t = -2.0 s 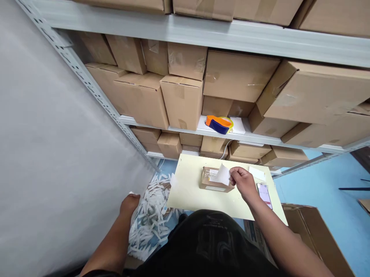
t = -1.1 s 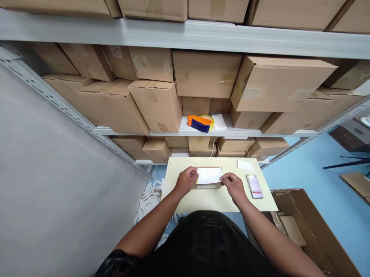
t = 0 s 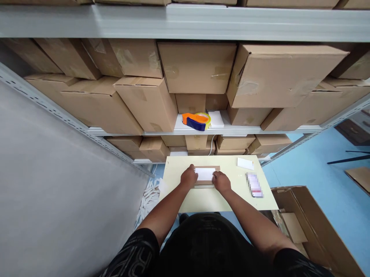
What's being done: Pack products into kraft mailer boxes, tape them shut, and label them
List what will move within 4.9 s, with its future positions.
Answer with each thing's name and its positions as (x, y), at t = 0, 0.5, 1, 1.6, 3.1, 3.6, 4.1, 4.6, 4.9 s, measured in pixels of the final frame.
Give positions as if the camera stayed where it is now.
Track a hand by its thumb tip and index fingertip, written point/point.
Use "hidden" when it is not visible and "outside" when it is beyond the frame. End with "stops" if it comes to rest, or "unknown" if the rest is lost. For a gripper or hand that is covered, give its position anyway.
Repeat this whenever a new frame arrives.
white shipping label: (205, 174) (206, 172) (234, 160) (300, 181) hidden hidden hidden hidden hidden
small taped kraft mailer box: (205, 177) (203, 177) (224, 164) (281, 181) hidden hidden hidden hidden hidden
left hand: (197, 174)/(195, 170) (195, 175)/(195, 177) (219, 164)/(217, 161) (277, 173)/(273, 167) (327, 178)/(318, 182) (318, 185)/(308, 186) (275, 203)/(269, 203) (218, 218)/(219, 217) (209, 222)/(211, 219)
right hand: (214, 178)/(212, 176) (220, 175)/(218, 177) (255, 169)/(246, 170) (334, 211)/(312, 203) outside outside unknown

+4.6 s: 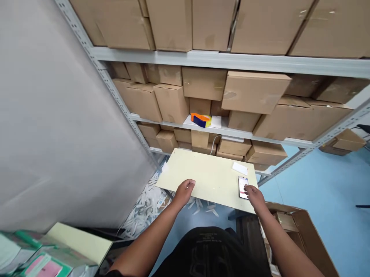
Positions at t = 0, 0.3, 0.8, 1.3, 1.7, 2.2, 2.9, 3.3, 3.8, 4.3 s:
green and pink product box: (45, 267) (45, 267) (45, 267) (45, 267) (45, 267) (45, 267) hidden hidden hidden outside
left hand: (194, 182)/(196, 185) (187, 184)/(190, 186) (175, 217)/(177, 217) outside outside outside outside outside outside outside
right hand: (246, 184)/(244, 189) (229, 170)/(229, 173) (203, 172)/(203, 174) (163, 212)/(167, 211) (136, 248)/(142, 243) (91, 257)/(100, 254) unknown

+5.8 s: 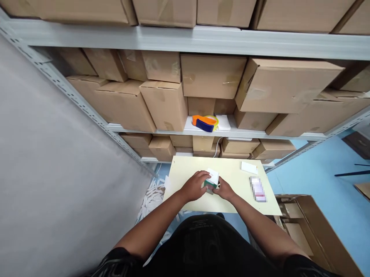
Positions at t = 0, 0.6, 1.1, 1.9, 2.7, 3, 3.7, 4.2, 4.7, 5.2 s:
green and pink product box: (212, 181) (219, 179) (220, 175) (221, 177) (221, 177) (221, 176) (220, 183) (227, 183) stops
white tumbler with tag: hidden hidden hidden hidden hidden (222, 179) (222, 168) (210, 193) (224, 195) (243, 181)
left hand: (206, 187)/(212, 178) (215, 183)/(219, 172) (216, 166)/(215, 162) (217, 176)/(218, 174) (222, 185)/(218, 176) (222, 183)/(219, 178) (213, 167)/(211, 162) (210, 174)/(206, 171) (224, 178)/(222, 167) (252, 182)/(242, 174)
right hand: (213, 190)/(213, 179) (220, 189)/(218, 176) (220, 179)/(224, 171) (220, 183)/(221, 171) (223, 189)/(221, 175) (221, 187)/(221, 178) (227, 187)/(226, 171) (216, 197)/(208, 184) (222, 198)/(220, 184) (251, 194)/(244, 176)

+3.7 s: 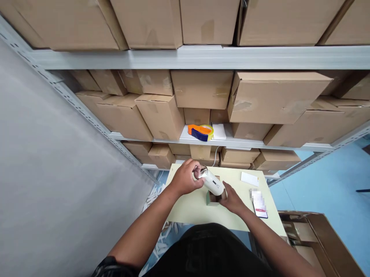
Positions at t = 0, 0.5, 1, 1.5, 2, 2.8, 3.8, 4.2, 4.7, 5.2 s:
white tumbler with tag: (209, 181) (195, 208) (211, 211) (231, 197) (235, 191) (233, 193) (235, 190) (235, 193) (236, 195) (233, 193)
left hand: (201, 179)/(198, 175) (195, 188)/(192, 184) (210, 193)/(211, 180) (240, 199)/(232, 188) (247, 202)/(235, 183) (244, 202)/(234, 184) (243, 201)/(233, 177) (241, 199)/(233, 177) (245, 202)/(235, 180) (240, 206)/(233, 183)
right hand: (221, 200)/(222, 183) (199, 213)/(195, 197) (208, 215)/(210, 198) (238, 212)/(234, 191) (231, 213)/(237, 195) (231, 215)/(233, 197) (239, 208)/(229, 195) (240, 207)/(229, 196) (235, 211)/(230, 198) (227, 211)/(235, 194)

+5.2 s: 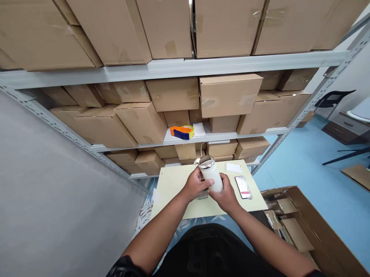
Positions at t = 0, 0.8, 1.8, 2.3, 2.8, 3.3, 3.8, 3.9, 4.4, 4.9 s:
green and pink product box: (203, 194) (203, 194) (199, 180) (200, 179) (203, 181) (204, 184) (204, 184) (204, 184) (189, 180) (172, 169)
white tumbler with tag: (211, 175) (222, 175) (202, 184) hidden hidden hidden hidden hidden hidden hidden
left hand: (214, 181)/(210, 166) (213, 181)/(209, 172) (196, 185)/(195, 188) (197, 183)/(199, 184) (199, 183)/(200, 175) (201, 188)/(203, 184) (200, 192)/(203, 186) (200, 193)/(201, 183) (187, 188)/(185, 178) (170, 175)/(170, 167)
right hand: (208, 190)/(215, 176) (223, 167)/(225, 159) (202, 189)/(200, 177) (209, 188)/(206, 181) (208, 188)/(207, 182) (208, 189)/(208, 184) (210, 191)/(207, 184) (211, 191)/(210, 183) (193, 189)/(191, 180) (176, 177)/(175, 170)

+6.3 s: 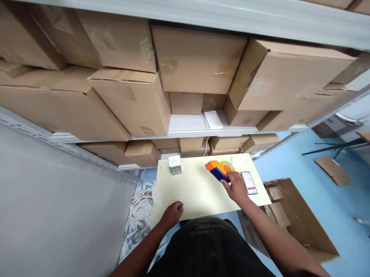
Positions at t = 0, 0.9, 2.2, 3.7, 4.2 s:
orange and blue tape dispenser: (220, 171) (235, 187) hidden hidden hidden
left hand: (182, 209)/(184, 208) (212, 212)/(212, 209) outside unknown
right hand: (222, 179)/(224, 175) (240, 195)/(237, 189) outside/(195, 265) unknown

